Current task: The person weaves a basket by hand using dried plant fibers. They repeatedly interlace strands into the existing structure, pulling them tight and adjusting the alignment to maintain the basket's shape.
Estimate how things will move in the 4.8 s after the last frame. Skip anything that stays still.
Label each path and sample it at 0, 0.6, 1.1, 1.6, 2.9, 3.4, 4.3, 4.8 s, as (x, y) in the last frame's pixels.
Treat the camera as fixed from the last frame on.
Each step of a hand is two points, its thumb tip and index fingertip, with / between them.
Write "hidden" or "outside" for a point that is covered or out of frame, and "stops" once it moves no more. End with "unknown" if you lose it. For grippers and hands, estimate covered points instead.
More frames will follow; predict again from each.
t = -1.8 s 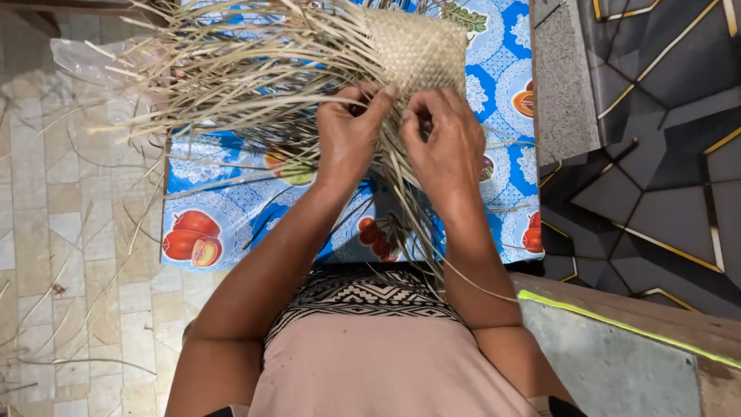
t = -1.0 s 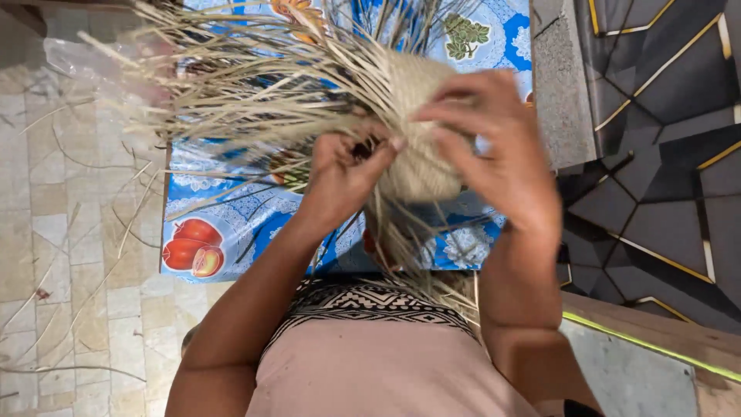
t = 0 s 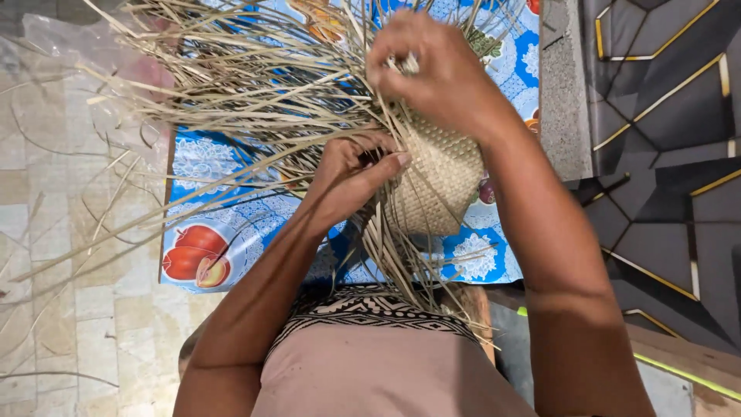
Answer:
partly woven straw basket with loose strands: (428, 164) (416, 167) (417, 189) (414, 171) (427, 148) (427, 143) (428, 143) (428, 158)
left hand: (406, 154)/(401, 161) (384, 149)/(381, 163) (389, 168)/(392, 176) (387, 154)/(379, 162) (374, 204)/(379, 215) (370, 208)/(379, 201) (379, 188)/(387, 181) (390, 196)/(391, 195)
right hand: (377, 68)/(376, 74) (413, 110)/(404, 106) (386, 155)/(382, 146) unknown

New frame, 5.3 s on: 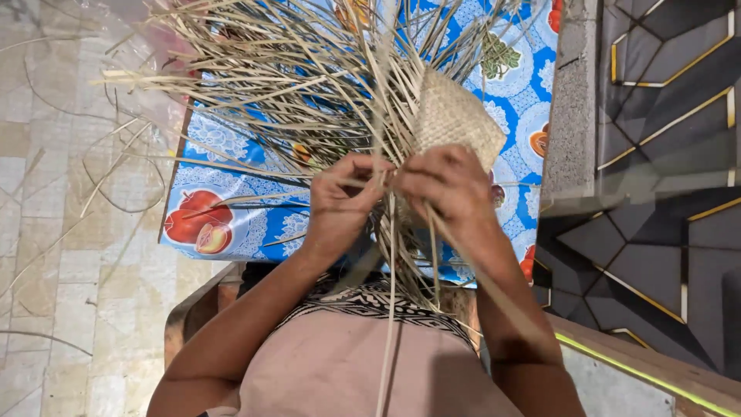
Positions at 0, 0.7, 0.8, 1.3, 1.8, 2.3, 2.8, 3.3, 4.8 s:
partly woven straw basket with loose strands: (449, 130) (438, 162) (437, 150) (438, 157) (438, 155) (432, 152) (435, 149) (439, 149) (435, 166)
left hand: (392, 174)/(393, 165) (400, 169)/(398, 170) (399, 168)/(395, 161) (406, 176)/(408, 181) (399, 166)/(402, 151) (399, 168)/(397, 170) (395, 167)/(393, 172) (398, 169)/(401, 167) (403, 159)/(406, 153)
right hand: (402, 186)/(396, 184) (398, 134)/(389, 118) (400, 154)/(392, 143) (411, 143)/(390, 133) (406, 154)/(401, 153) (410, 161)/(395, 159) (401, 163)/(395, 156) (399, 158)/(403, 150) (397, 147)/(395, 147)

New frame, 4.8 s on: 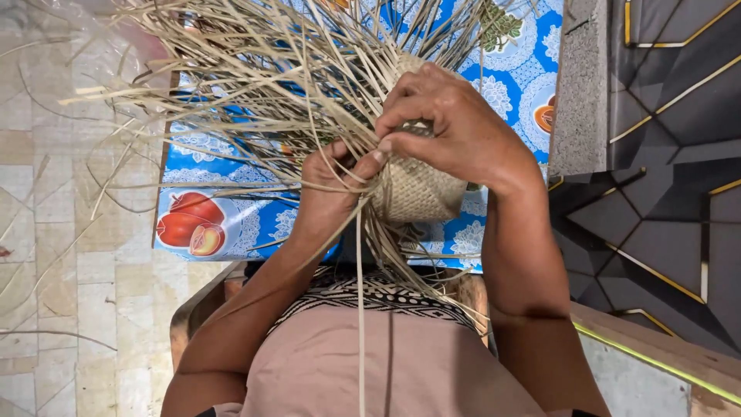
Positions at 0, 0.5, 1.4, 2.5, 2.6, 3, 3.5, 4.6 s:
partly woven straw basket with loose strands: (423, 156) (418, 155) (432, 123) (429, 115) (432, 116) (416, 107) (436, 100) (451, 88)
left hand: (388, 151)/(392, 144) (380, 144)/(389, 140) (396, 121)/(397, 136) (397, 126)/(404, 131) (401, 132)/(407, 135) (377, 109)/(381, 116) (402, 115)/(406, 122) (382, 200)/(389, 131)
right hand: (379, 140)/(378, 139) (379, 112)/(372, 115) (434, 161)/(425, 155) (474, 170)/(465, 175) (420, 171)/(416, 179) (457, 190)/(445, 185) (382, 203)/(380, 166) (458, 207)/(483, 160)

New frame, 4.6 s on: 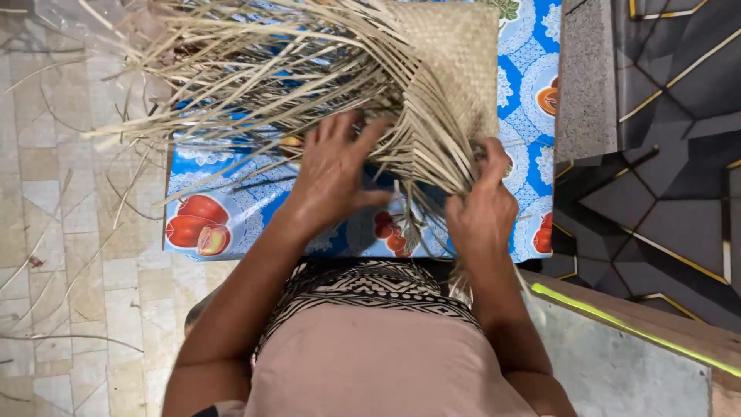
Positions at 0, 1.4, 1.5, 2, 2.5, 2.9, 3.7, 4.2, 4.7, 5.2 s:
partly woven straw basket with loose strands: (442, 75) (457, 100) (463, 99) (467, 82) (476, 98) stops
left hand: (379, 193)/(381, 123) (417, 142)/(418, 135) (422, 139)/(419, 125) (423, 146)/(417, 138) (430, 135)/(420, 127) (425, 142)/(415, 137) (374, 205)/(376, 208) (396, 164)/(389, 163) (393, 164)/(396, 164) (404, 170)/(405, 168)
right hand: (457, 196)/(479, 146) (394, 239)/(420, 213) (427, 223)/(444, 196) (418, 138)/(422, 127) (364, 182)/(361, 176) (314, 263)/(299, 267) (426, 145)/(426, 151) (429, 147)/(425, 151) (429, 189)/(436, 162) (402, 181)/(403, 178)

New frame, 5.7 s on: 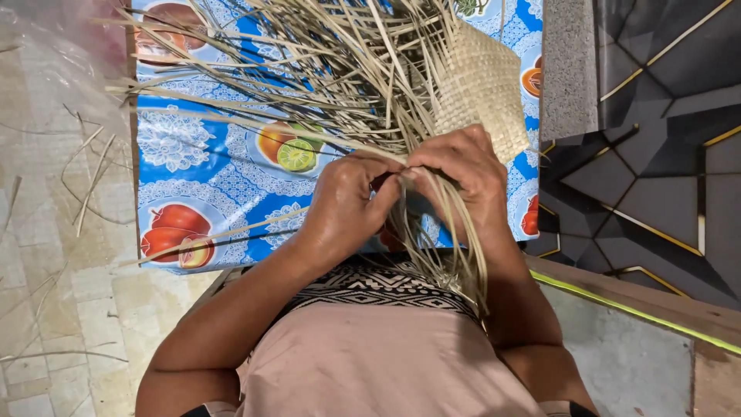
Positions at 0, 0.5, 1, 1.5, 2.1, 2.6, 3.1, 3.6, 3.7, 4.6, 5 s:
left hand: (402, 175)/(406, 175) (410, 166)/(410, 156) (399, 165)/(409, 154) (407, 168)/(409, 162) (403, 158)/(405, 150) (410, 159)/(414, 154) (398, 153)/(395, 144) (400, 151)/(406, 146) (396, 144)/(397, 137) (412, 163)/(411, 155) (403, 157)/(405, 149)
right hand: (409, 167)/(405, 161) (414, 160)/(414, 156) (403, 182)/(399, 183) (397, 162)/(390, 152) (417, 168)/(411, 167) (427, 171)/(418, 168) (409, 150)/(404, 144) (411, 160)/(402, 156) (406, 179)/(397, 173) (422, 161)/(416, 150) (421, 176)/(410, 171)

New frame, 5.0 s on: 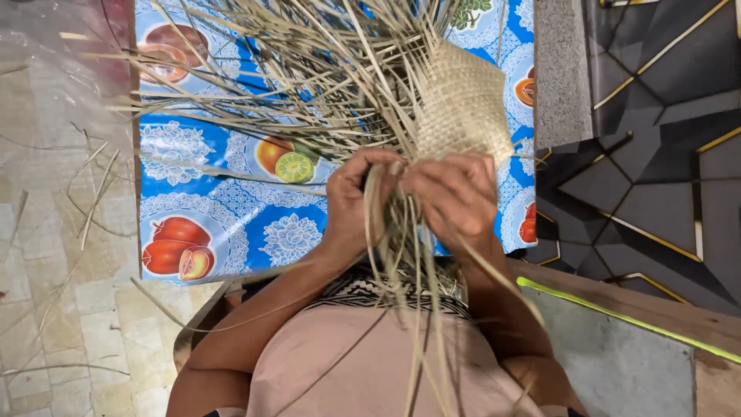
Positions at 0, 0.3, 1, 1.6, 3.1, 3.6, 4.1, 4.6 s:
partly woven straw basket with loose strands: (456, 110) (458, 113) (462, 111) (465, 115) (456, 125) (461, 126) (445, 102) (439, 114)
left hand: (399, 168)/(401, 160) (402, 167)/(399, 178) (412, 175)/(411, 176) (412, 176)/(411, 167) (407, 164)/(398, 153) (418, 167)/(415, 166) (402, 136)/(399, 145) (380, 87)/(375, 104)
right hand: (416, 186)/(406, 181) (412, 190)/(402, 189) (419, 171)/(408, 162) (423, 180)/(416, 170) (407, 143)/(402, 142) (391, 123)/(392, 128) (428, 200)/(407, 157) (379, 223)/(403, 222)

